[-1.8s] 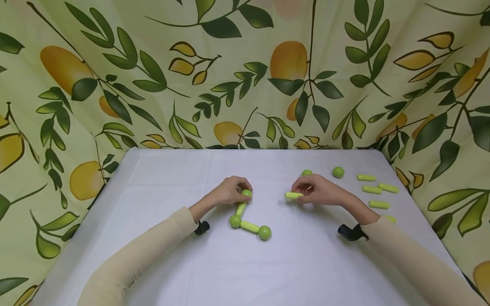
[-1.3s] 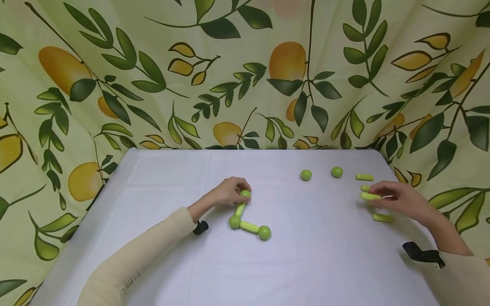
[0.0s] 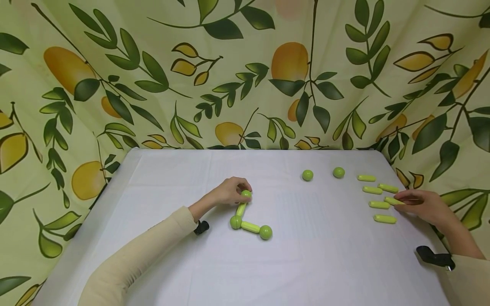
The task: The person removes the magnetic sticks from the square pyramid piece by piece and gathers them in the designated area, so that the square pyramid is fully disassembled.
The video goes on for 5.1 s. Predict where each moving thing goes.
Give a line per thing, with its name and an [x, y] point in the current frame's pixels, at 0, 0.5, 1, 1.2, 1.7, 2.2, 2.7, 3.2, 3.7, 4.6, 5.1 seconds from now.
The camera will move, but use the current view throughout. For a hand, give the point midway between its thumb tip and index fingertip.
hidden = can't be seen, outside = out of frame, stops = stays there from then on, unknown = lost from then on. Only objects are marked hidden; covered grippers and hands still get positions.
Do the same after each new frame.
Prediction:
green magnetic ball: [246, 196] [246, 196] [247, 197] [250, 196] [252, 196] [258, 196] [272, 185] [280, 178] [279, 177] [284, 174] [284, 174]
lime green magnetic stick: [241, 209] [241, 210] [241, 209] [242, 206] [242, 202] [246, 200] [245, 200] [246, 198] [247, 200] [249, 201] [252, 203]
green magnetic ball: [236, 222] [235, 222] [234, 220] [232, 216] [229, 211] [232, 209] hidden hidden hidden [235, 201] [239, 202]
lime green magnetic stick: [250, 227] [250, 227] [248, 227] [242, 226] [236, 222] [237, 219] stops
green magnetic ball: [266, 232] [265, 233] [261, 235] [255, 237] [245, 235] [242, 234] [239, 233] [240, 230] [240, 230] [240, 230] [233, 231]
left hand: [252, 198] [253, 198] [253, 201] [253, 198] [247, 205] [251, 204] [251, 202] [252, 201] [250, 202] [242, 203] [246, 204]
right hand: [401, 204] [392, 192] [326, 183] [304, 188] [270, 195] [259, 200] [272, 189] [282, 180] [282, 178] [263, 196] [253, 207]

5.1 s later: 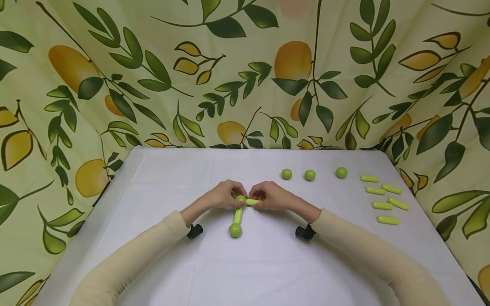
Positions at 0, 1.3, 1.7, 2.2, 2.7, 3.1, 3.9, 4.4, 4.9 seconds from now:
lime green magnetic stick: [254, 202] [365, 202] [409, 216] [406, 218] stops
green magnetic ball: [240, 201] [236, 200] [236, 200] [235, 201] [236, 201] [240, 200] [248, 202] [259, 201] [263, 204]
lime green magnetic stick: [238, 216] [232, 215] [232, 215] [232, 215] [233, 216] [236, 215] [238, 208] [248, 204] [250, 206]
green magnetic ball: [235, 230] [229, 230] [229, 229] [229, 231] [230, 230] [233, 228] [224, 218] [232, 214] [234, 214]
left hand: [248, 204] [243, 203] [243, 203] [242, 204] [243, 204] [247, 202] [248, 206] [255, 206] [254, 212]
right hand: [254, 207] [367, 205] [411, 218] [410, 220] [405, 206] [360, 193] [291, 196] [262, 205] [266, 207]

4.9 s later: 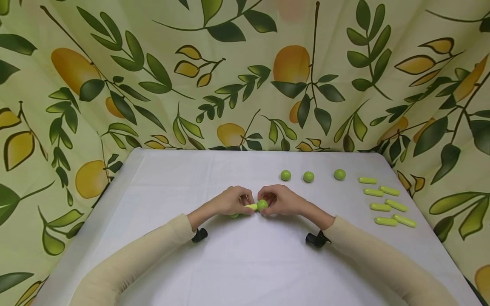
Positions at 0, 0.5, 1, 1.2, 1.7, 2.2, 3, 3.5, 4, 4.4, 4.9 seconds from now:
green magnetic ball: [262, 205] [286, 192] stops
lime green magnetic stick: [250, 207] [246, 204] [248, 206] [246, 207] [246, 208] [247, 206] [251, 206] [284, 208] [346, 207] [371, 216] [389, 235]
green magnetic ball: [234, 215] [232, 211] [232, 209] [232, 208] [232, 206] [233, 205] [238, 204] [232, 201] stops
left hand: [253, 213] [251, 208] [252, 210] [250, 210] [239, 211] [240, 209] [245, 209] [238, 206] stops
right hand: [265, 208] [288, 195] [292, 191] [295, 189] [281, 200] [261, 206] [254, 210] [287, 213] [348, 211] [376, 220] [396, 238]

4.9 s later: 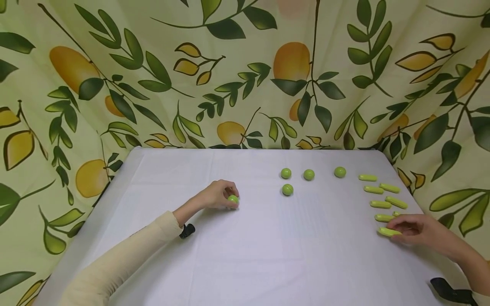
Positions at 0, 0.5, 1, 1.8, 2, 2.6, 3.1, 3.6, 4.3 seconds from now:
green magnetic ball: [233, 200] [232, 200] [233, 200] [261, 193] [267, 193] [302, 186] [308, 189] [307, 193] [311, 193]
left hand: [239, 204] [239, 205] [240, 204] [265, 196] [273, 195] [307, 188] [314, 190] [313, 195] [305, 185]

